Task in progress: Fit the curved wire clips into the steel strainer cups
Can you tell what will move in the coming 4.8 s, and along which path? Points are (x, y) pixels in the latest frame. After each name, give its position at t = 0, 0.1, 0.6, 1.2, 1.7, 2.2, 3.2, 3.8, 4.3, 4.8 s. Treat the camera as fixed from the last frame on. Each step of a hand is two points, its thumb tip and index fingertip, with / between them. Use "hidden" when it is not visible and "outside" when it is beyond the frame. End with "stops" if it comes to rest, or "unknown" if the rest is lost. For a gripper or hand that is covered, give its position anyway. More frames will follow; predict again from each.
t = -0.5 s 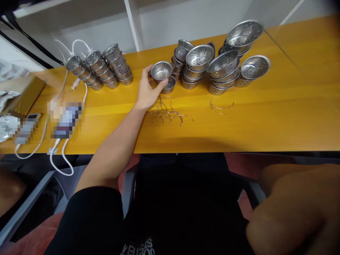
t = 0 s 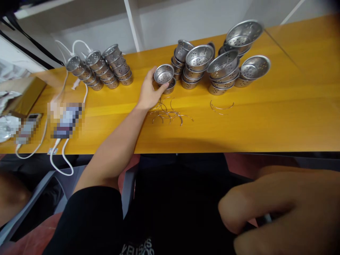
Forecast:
perforated steel strainer cup: (112, 54) (112, 54) (112, 54) (112, 54) (112, 54) (114, 53) (137, 63) (137, 66) (150, 67) (151, 81)
perforated steel strainer cup: (116, 62) (116, 62) (116, 62) (116, 62) (116, 62) (119, 62) (140, 73) (141, 75) hidden hidden
perforated steel strainer cup: (120, 69) (120, 69) (120, 69) (120, 69) (120, 69) (122, 69) (143, 81) stops
left hand: (168, 85)/(158, 67) (168, 86)/(160, 68) (169, 88)/(160, 72) (166, 84)/(153, 69) (147, 70)/(138, 62) (116, 67)/(113, 56) (144, 78)/(136, 75) (147, 73)/(136, 70) (152, 71)/(144, 78) (162, 90)/(149, 64)

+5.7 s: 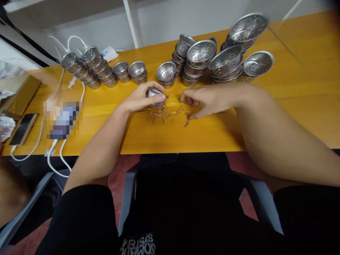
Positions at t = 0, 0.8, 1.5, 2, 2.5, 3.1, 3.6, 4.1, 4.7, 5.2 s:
perforated steel strainer cup: (156, 97) (158, 97) (156, 86) (152, 84) (153, 79) (153, 81) (161, 84) (169, 88) (166, 88) (165, 87)
curved wire clip: hidden hidden (169, 104) (169, 100) (175, 76) (177, 73) (173, 75) (173, 81) (171, 87) (169, 90)
left hand: (167, 97)/(163, 92) (168, 96)/(165, 91) (163, 103)/(159, 73) (164, 100)/(156, 75) (161, 95)/(154, 69) (164, 96)/(155, 69) (166, 99)/(161, 74) (178, 107)/(170, 77) (173, 106)/(171, 80) (172, 106)/(170, 80)
right hand: (189, 120)/(183, 107) (173, 113)/(174, 109) (174, 110)/(173, 115) (169, 102)/(170, 105) (172, 73)/(171, 74) (173, 69)/(173, 72) (169, 75)/(171, 78) (166, 79)/(172, 80) (170, 94)/(176, 87) (168, 96)/(175, 89)

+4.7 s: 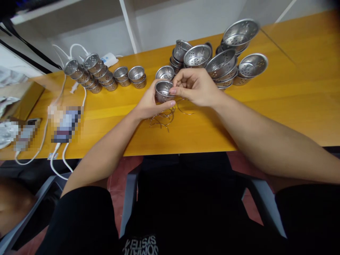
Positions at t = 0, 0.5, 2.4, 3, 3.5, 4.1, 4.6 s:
perforated steel strainer cup: (164, 91) (163, 91) (146, 74) (161, 66) (162, 68) (164, 70) (168, 70)
left hand: (171, 109)/(169, 83) (170, 108)/(168, 83) (153, 87)/(142, 62) (166, 75)/(154, 59) unknown
right hand: (168, 97)/(173, 90) (166, 99)/(173, 92) (169, 85)/(169, 85) (170, 101)/(164, 105) (169, 101)/(164, 106) (169, 103)/(163, 107) (168, 105)/(162, 109)

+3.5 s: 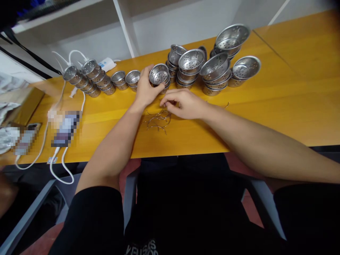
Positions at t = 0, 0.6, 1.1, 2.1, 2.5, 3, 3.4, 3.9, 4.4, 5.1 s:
perforated steel strainer cup: (161, 82) (161, 83) (165, 82) (168, 83) (168, 83) (168, 83) (168, 83) (168, 83) (168, 83) hidden
perforated steel strainer cup: (158, 72) (160, 75) (163, 74) (170, 71) stops
perforated steel strainer cup: (133, 78) (133, 78) (133, 78) (136, 77) (139, 79) (140, 74) (149, 76) (147, 73) (150, 69) (160, 79)
curved wire clip: hidden hidden hidden hidden hidden (161, 112) (161, 104) (166, 85) (176, 71) (181, 68)
right hand: (167, 104)/(161, 109) (166, 106)/(161, 110) (165, 107)/(160, 112) (170, 117)/(163, 112) (171, 112)/(170, 115) (167, 116)/(167, 117) (167, 108)/(168, 109) (165, 90)/(165, 90) (178, 72)/(175, 67) (179, 65)/(178, 68)

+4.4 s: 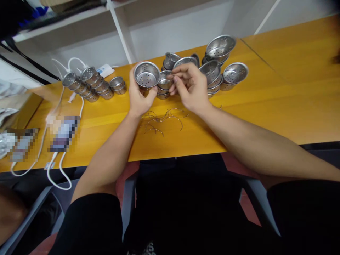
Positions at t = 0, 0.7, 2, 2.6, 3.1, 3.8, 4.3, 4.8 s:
perforated steel strainer cup: (147, 76) (156, 85) (167, 91) (167, 92) (160, 90) (162, 89) (159, 86) (159, 85)
curved wire clip: (171, 77) (176, 74) (170, 83) (170, 83) (165, 89) (162, 92) hidden hidden
left hand: (155, 92)/(142, 66) (169, 97)/(153, 75) (177, 113)/(165, 80) (178, 112)/(166, 80) (167, 106)/(162, 79) (172, 102)/(163, 80) (166, 99)/(157, 75) (166, 98)/(157, 74)
right hand: (173, 78)/(169, 73) (173, 72)/(173, 74) (167, 80)/(171, 83) (167, 79)/(171, 82) (165, 93)/(170, 88) (159, 94)/(172, 89) (165, 87)/(165, 85) (164, 99)/(156, 88)

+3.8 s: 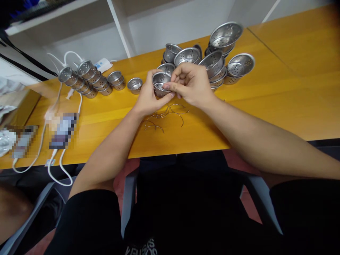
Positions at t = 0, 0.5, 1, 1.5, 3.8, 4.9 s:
perforated steel strainer cup: (161, 84) (158, 81) (158, 80) (150, 63) (169, 59) (169, 59)
perforated steel strainer cup: (135, 86) (135, 86) (135, 86) (135, 86) (135, 86) (147, 77)
left hand: (172, 97)/(162, 74) (166, 94)/(156, 69) (166, 93)/(157, 68) (157, 76)/(139, 52) (163, 87)/(162, 81) (159, 83)/(141, 62)
right hand: (158, 89)/(172, 83) (164, 81)/(165, 79) (164, 94)/(155, 83) (166, 76)/(167, 64) (171, 93)/(173, 84) (180, 115)/(181, 114)

